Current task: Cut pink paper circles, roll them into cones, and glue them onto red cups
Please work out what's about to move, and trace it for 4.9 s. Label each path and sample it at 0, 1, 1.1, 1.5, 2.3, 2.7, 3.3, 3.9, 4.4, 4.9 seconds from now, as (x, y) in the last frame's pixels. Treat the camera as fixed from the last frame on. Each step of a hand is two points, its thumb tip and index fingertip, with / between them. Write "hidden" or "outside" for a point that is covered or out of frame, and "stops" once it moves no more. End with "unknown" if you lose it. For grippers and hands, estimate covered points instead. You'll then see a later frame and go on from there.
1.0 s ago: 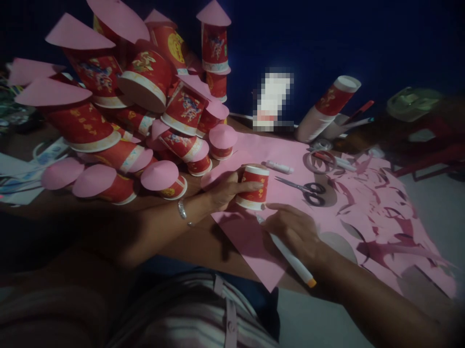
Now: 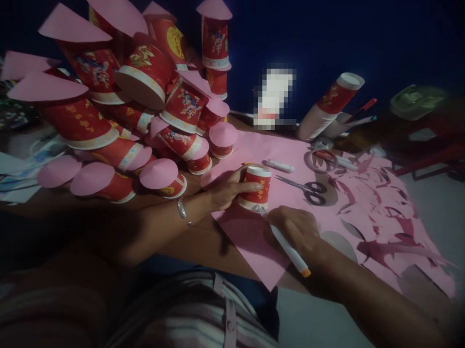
right hand: (267, 222)/(264, 224) (269, 223)/(266, 226) (268, 223)/(265, 227) (269, 222)/(265, 228) (265, 223)/(264, 229) (269, 221)/(266, 227) (269, 224)/(265, 233) stops

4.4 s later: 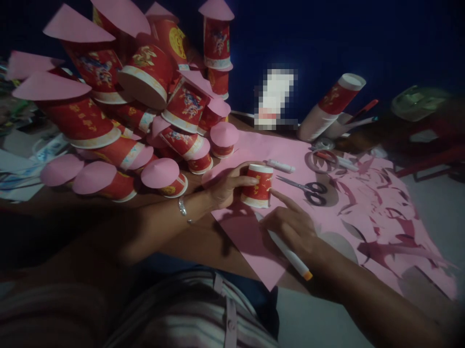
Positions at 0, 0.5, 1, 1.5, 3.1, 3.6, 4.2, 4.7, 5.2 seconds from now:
left hand: (260, 182)/(264, 167) (268, 188)/(265, 174) stops
right hand: (262, 225)/(261, 232) (265, 227)/(263, 231) (269, 220)/(265, 222) (267, 225)/(262, 221) (267, 225)/(263, 226) (269, 225)/(265, 229) (271, 225)/(267, 230) (268, 226)/(263, 230) (267, 230)/(263, 235)

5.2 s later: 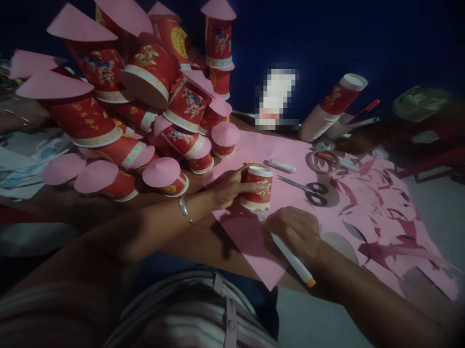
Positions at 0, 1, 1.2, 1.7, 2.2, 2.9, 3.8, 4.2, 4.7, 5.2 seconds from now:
white marker with orange end: (289, 254) (290, 250) (290, 249) (286, 244) (287, 245) (287, 246) (289, 246) (288, 251) (284, 249) (287, 255)
right hand: (268, 230)/(264, 234) (267, 224)/(265, 226) (268, 224)/(266, 225) (266, 220)/(262, 220) unknown

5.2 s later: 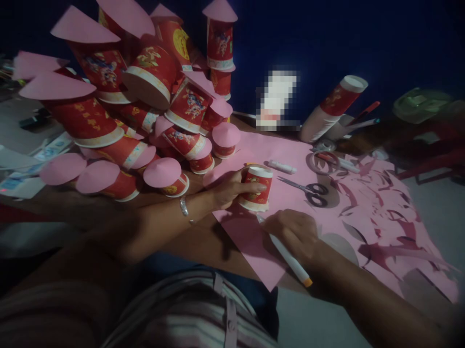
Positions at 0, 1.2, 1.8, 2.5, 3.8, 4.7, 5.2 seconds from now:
white marker with orange end: (287, 255) (292, 252) (290, 246) (288, 246) (289, 246) (291, 248) (287, 247)
right hand: (268, 231)/(263, 233) (268, 223)/(267, 227) (269, 223)/(266, 223) (268, 221)/(265, 222) (268, 222)/(266, 225) (271, 223)/(267, 225) (266, 222)/(263, 224)

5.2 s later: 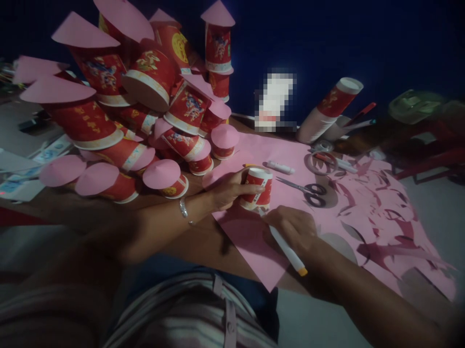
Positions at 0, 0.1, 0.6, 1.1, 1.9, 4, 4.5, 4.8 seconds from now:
white marker with orange end: (286, 247) (284, 247) (289, 251) (287, 250) (286, 247) (292, 230) (301, 224) (302, 223)
left hand: (267, 190)/(265, 176) (266, 191)/(266, 176) (266, 190)/(264, 173) (264, 183)/(264, 174) (264, 187)/(268, 175) (271, 203)/(266, 182) unknown
right hand: (265, 223)/(262, 224) (264, 223)/(261, 224) (274, 231)/(264, 232) (271, 230)/(262, 235) (266, 225)/(261, 227) (273, 208)/(272, 207) (279, 200)/(279, 202) (282, 198)/(282, 203)

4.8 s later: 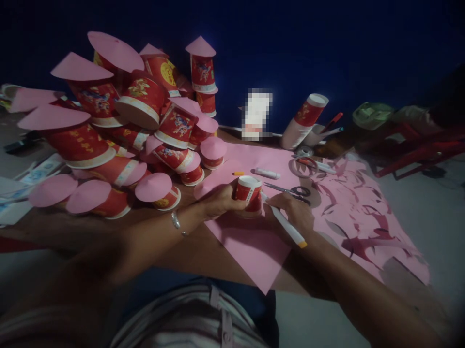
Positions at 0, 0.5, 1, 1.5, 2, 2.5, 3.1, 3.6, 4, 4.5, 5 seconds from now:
white marker with orange end: (286, 223) (281, 230) (278, 233) (271, 237) (269, 232) (268, 236) (276, 231) (278, 229) (276, 238) (271, 235) (276, 230)
right hand: (267, 202)/(267, 206) (262, 208)/(262, 214) (258, 215)/(258, 214) (259, 225)/(255, 217) (258, 215)/(253, 210) (257, 218)/(252, 215) (259, 212)/(259, 210) (261, 210)/(261, 208) (258, 218)/(257, 216) (259, 219)/(253, 214) (260, 211)/(260, 208)

